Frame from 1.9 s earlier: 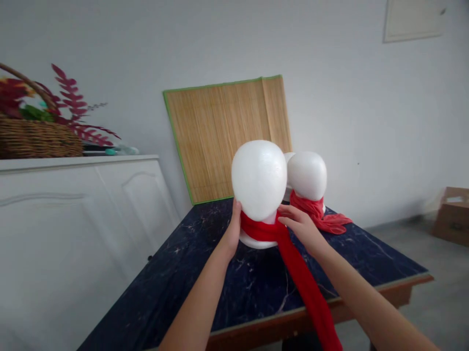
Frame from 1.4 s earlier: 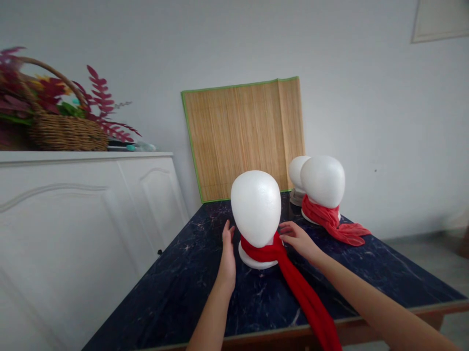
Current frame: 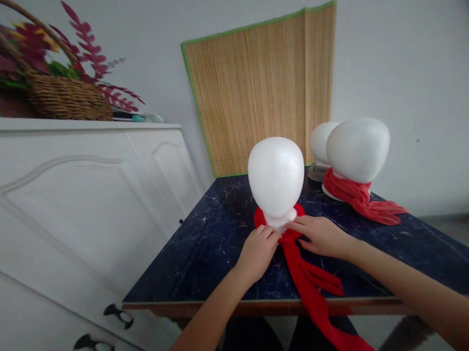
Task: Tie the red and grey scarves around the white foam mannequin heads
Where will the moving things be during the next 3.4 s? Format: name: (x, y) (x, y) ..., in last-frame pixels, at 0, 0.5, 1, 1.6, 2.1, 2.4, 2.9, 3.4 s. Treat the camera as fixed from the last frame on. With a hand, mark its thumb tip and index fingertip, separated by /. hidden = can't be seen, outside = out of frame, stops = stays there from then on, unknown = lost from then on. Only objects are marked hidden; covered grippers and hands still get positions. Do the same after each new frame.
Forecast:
white foam mannequin head: (276, 182) (276, 182) (276, 182) (276, 182) (276, 182) (252, 179) (205, 168) (204, 171)
dark red knit scarf: (295, 261) (258, 237) (272, 245) (287, 245) (311, 214) stops
left hand: (278, 244)/(281, 243) (230, 239)/(235, 242) (238, 231)/(245, 232) (221, 220)/(225, 222) (250, 223)/(254, 205) (271, 219)/(249, 194) (218, 192)/(209, 181) (211, 193)/(202, 185)
right hand: (302, 237)/(289, 232) (341, 212)/(330, 213) (289, 237)/(282, 230) (347, 243)/(344, 254) (328, 226)/(315, 210) (283, 212)/(269, 198) (281, 221)/(272, 212) (280, 229)/(266, 221)

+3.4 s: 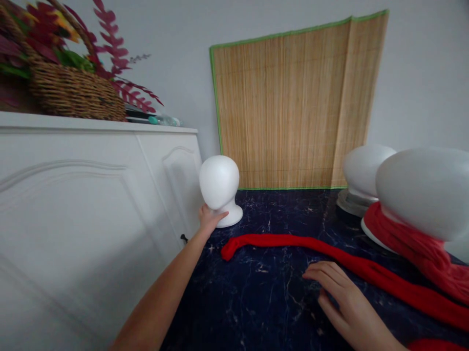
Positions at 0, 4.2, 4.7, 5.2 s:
white foam mannequin head: (425, 202) (417, 198) (401, 201) (382, 205)
coral red scarf: (421, 251) (420, 256) (400, 272) (374, 294)
right hand: (323, 294)/(302, 277) (419, 234)/(425, 213) unknown

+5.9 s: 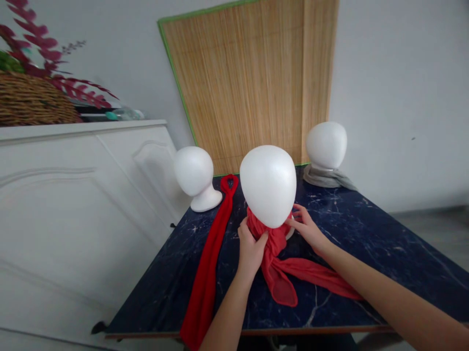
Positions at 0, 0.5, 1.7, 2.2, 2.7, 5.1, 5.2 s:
white foam mannequin head: (268, 192) (268, 191) hidden (156, 213) (162, 213) (159, 207) (159, 207)
white foam mannequin head: (326, 151) (326, 151) (326, 151) (326, 151) (326, 151) (342, 135) (350, 127)
coral red scarf: (273, 251) (270, 246) (331, 257) (277, 203) (211, 212) (216, 225) (216, 225)
right hand: (286, 219)/(290, 207) (289, 223)/(292, 225) (282, 220)/(277, 199) (241, 227)/(233, 225) (204, 175)/(200, 179) (328, 162)/(345, 146) unknown

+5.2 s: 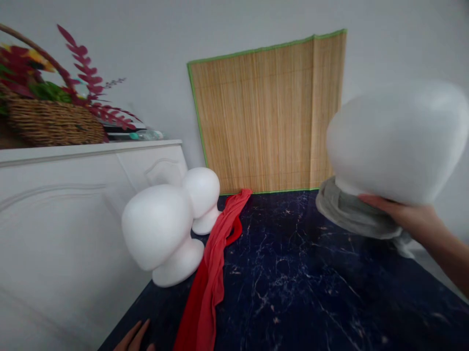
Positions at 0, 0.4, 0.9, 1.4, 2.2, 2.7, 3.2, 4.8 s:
white foam mannequin head: (366, 162) outside (291, 221) (291, 219) (291, 219) (291, 219) (291, 219) outside
grey scarf: (352, 214) (445, 282) (344, 342) (350, 329) (320, 325) (324, 331) (288, 275) (214, 298)

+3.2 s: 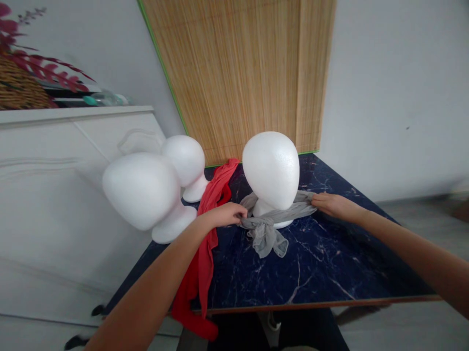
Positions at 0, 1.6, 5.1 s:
white foam mannequin head: (271, 177) outside (77, 270)
grey scarf: (270, 224) (209, 237) (209, 237)
left hand: (239, 224)/(242, 225) (108, 311)/(100, 292) unknown
right hand: (316, 208)/(315, 212) (255, 213)/(238, 205) (355, 291)/(346, 276)

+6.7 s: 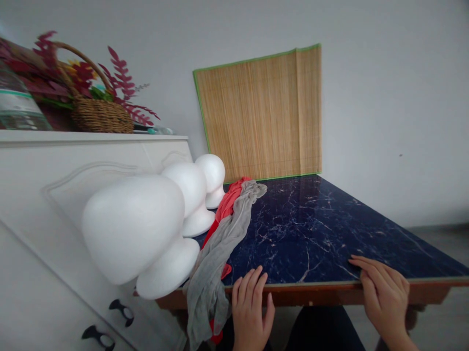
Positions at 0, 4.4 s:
grey scarf: (221, 246) (256, 180)
left hand: (266, 294)/(268, 276) (256, 97)/(286, 94)
right hand: (363, 275)/(350, 263) (267, 136)/(266, 118)

